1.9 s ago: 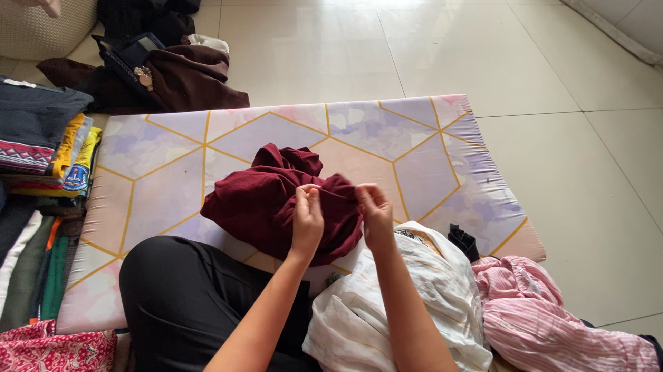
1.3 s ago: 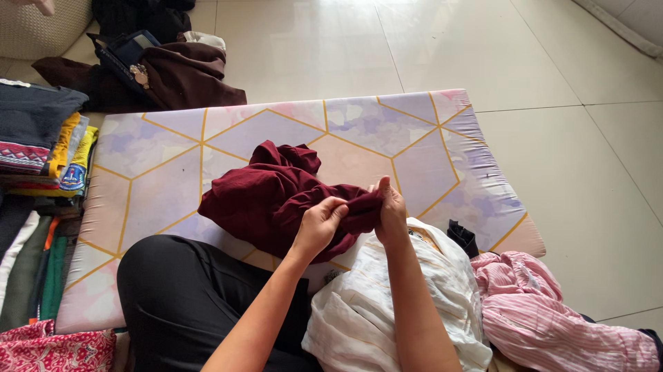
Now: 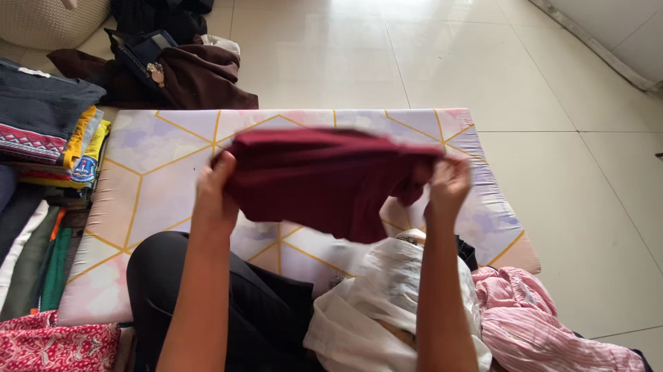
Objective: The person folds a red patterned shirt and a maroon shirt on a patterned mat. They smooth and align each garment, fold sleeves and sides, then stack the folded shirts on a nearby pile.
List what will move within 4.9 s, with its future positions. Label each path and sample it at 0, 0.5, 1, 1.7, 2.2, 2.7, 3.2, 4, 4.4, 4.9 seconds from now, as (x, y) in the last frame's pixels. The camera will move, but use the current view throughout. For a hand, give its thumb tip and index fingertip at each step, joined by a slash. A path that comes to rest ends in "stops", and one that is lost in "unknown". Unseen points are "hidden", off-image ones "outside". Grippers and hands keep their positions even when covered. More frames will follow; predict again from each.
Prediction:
maroon long-sleeved shirt: (326, 178) (348, 171) (349, 168) (343, 185) (406, 209) (393, 200) (449, 122) (348, 176) (346, 178) (342, 172)
left hand: (234, 157)/(239, 144) (286, 194)/(286, 189) (304, 200)/(295, 177) (335, 197)/(341, 191) (266, 169)/(273, 169) (308, 110)/(313, 107) (325, 39)/(321, 14) (357, 277)/(349, 258) (348, 274)/(348, 261) (322, 263)/(328, 248)
right hand: (434, 161)/(438, 160) (365, 192)/(372, 184) (321, 235)/(321, 226) (356, 216)/(361, 211) (574, 166)/(578, 160) (543, 171)/(534, 162) (517, 222)/(531, 213) (441, 200)/(451, 198) (504, 210)/(502, 206) (515, 170)/(513, 170)

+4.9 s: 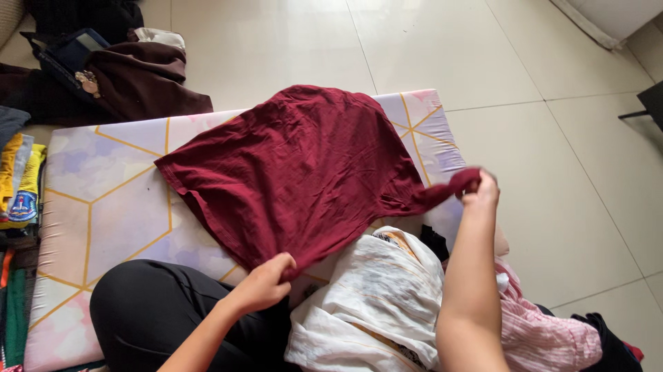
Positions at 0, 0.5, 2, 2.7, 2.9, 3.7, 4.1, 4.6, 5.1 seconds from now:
maroon long-sleeved shirt: (300, 174) (268, 160) (302, 192) (303, 188) (303, 192) (346, 181) (355, 197) (357, 212) (280, 165)
left hand: (284, 278)/(289, 263) (203, 212)/(197, 216) (236, 251)/(225, 251) (231, 245)/(237, 244) (245, 257)/(235, 254) (316, 279)/(318, 272) (322, 241)/(323, 229) (263, 194)/(274, 183) (194, 183)/(203, 182)
right hand: (483, 157)/(481, 156) (372, 142)/(375, 129) (395, 197)/(405, 189) (419, 217)/(423, 219) (423, 200)/(422, 194) (351, 177)/(360, 172) (335, 205)/(335, 198) (397, 164)/(394, 158) (360, 175)/(375, 166)

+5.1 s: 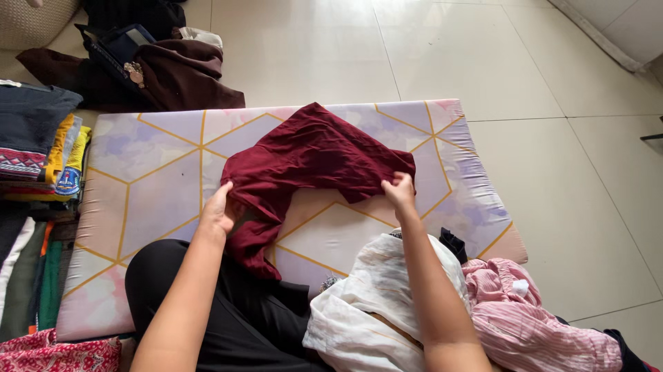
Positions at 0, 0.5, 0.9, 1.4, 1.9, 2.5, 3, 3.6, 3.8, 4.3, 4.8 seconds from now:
maroon long-sleeved shirt: (311, 165) (315, 166) (316, 191) (317, 191) (315, 199) (284, 23) (322, 181) (327, 149) (326, 140) (327, 140) (320, 165)
left hand: (232, 178)/(239, 178) (245, 200)/(258, 197) (221, 184)/(235, 180) (245, 178)/(257, 179) (207, 192)/(221, 191) (93, 57)/(108, 42) (253, 279)/(241, 284) (214, 132)/(217, 129) (246, 161)/(235, 156) (236, 157)/(237, 160) (221, 213)/(215, 213)
right hand: (385, 179)/(399, 172) (448, 169)/(452, 171) (484, 172)/(483, 169) (419, 189)/(423, 177) (458, 210)/(459, 201) (570, 42)/(574, 42) (442, 242)/(439, 239) (425, 149)/(433, 140) (425, 162)/(438, 156) (428, 162)/(433, 161) (433, 191)/(440, 192)

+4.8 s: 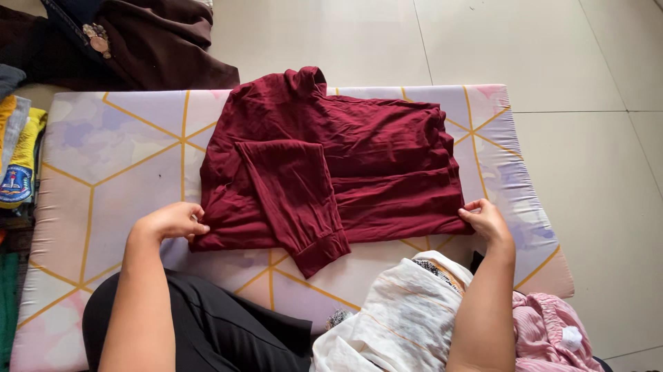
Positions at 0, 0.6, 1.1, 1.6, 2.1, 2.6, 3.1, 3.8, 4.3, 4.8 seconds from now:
left hand: (210, 225)/(204, 223) (213, 220)/(209, 226) (210, 244)/(204, 242) (248, 229)/(247, 224) (246, 250)/(256, 242) (233, 229)/(250, 206) (242, 243)/(258, 229) (245, 259)/(244, 244) (234, 233)/(239, 228) (311, 232)/(314, 201)
right hand: (460, 207)/(467, 206) (463, 217)/(465, 216) (465, 237)/(471, 233) (355, 247)/(376, 253) (481, 180)/(482, 187) (411, 236)/(432, 237) (461, 196)/(461, 185) (413, 185)/(412, 178) (329, 169)/(332, 168) (362, 182)/(365, 171)

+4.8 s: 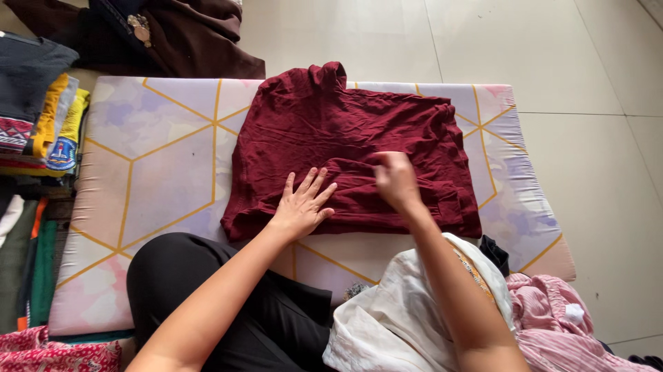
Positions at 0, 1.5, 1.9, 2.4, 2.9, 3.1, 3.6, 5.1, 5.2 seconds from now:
maroon long-sleeved shirt: (350, 160) (336, 167) (349, 162) (347, 187) (346, 184) (340, 182) (348, 180) (349, 186) (349, 187)
left hand: (330, 213)/(333, 184) (252, 88)/(249, 82) (237, 106)/(239, 99) (230, 163)/(238, 159) (236, 134)/(231, 142) (237, 132)/(229, 136) (282, 159)/(269, 141) (268, 145)/(265, 147) (267, 142)/(261, 143)
right hand: (379, 167)/(382, 156) (434, 100)/(433, 84) (476, 127)/(479, 123) (456, 191)/(455, 188) (449, 148)/(453, 142) (446, 146)/(450, 139) (361, 105)/(361, 101) (464, 168)/(468, 156) (461, 169)/(462, 156)

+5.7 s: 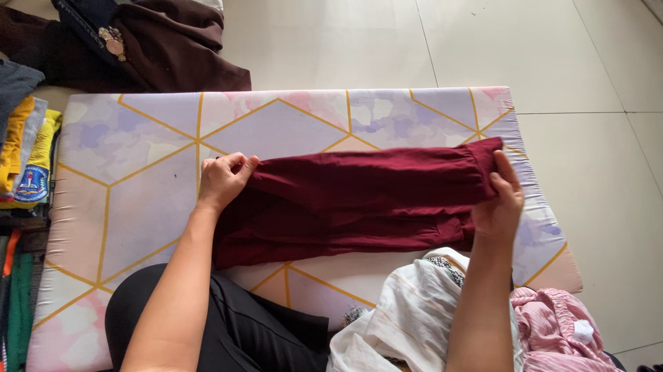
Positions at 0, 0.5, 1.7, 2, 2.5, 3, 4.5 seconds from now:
left hand: (257, 160)/(245, 171) (336, 225)/(343, 195) (257, 193)/(241, 191) (275, 223)/(264, 207) (272, 258)/(273, 243) (289, 235)/(283, 220) (268, 196)/(278, 182)
right hand: (492, 177)/(498, 154) (450, 193)/(453, 177) (401, 173)/(407, 166) (354, 229)/(356, 203) (353, 186)/(350, 177) (328, 211)/(325, 197) (440, 216)/(449, 190)

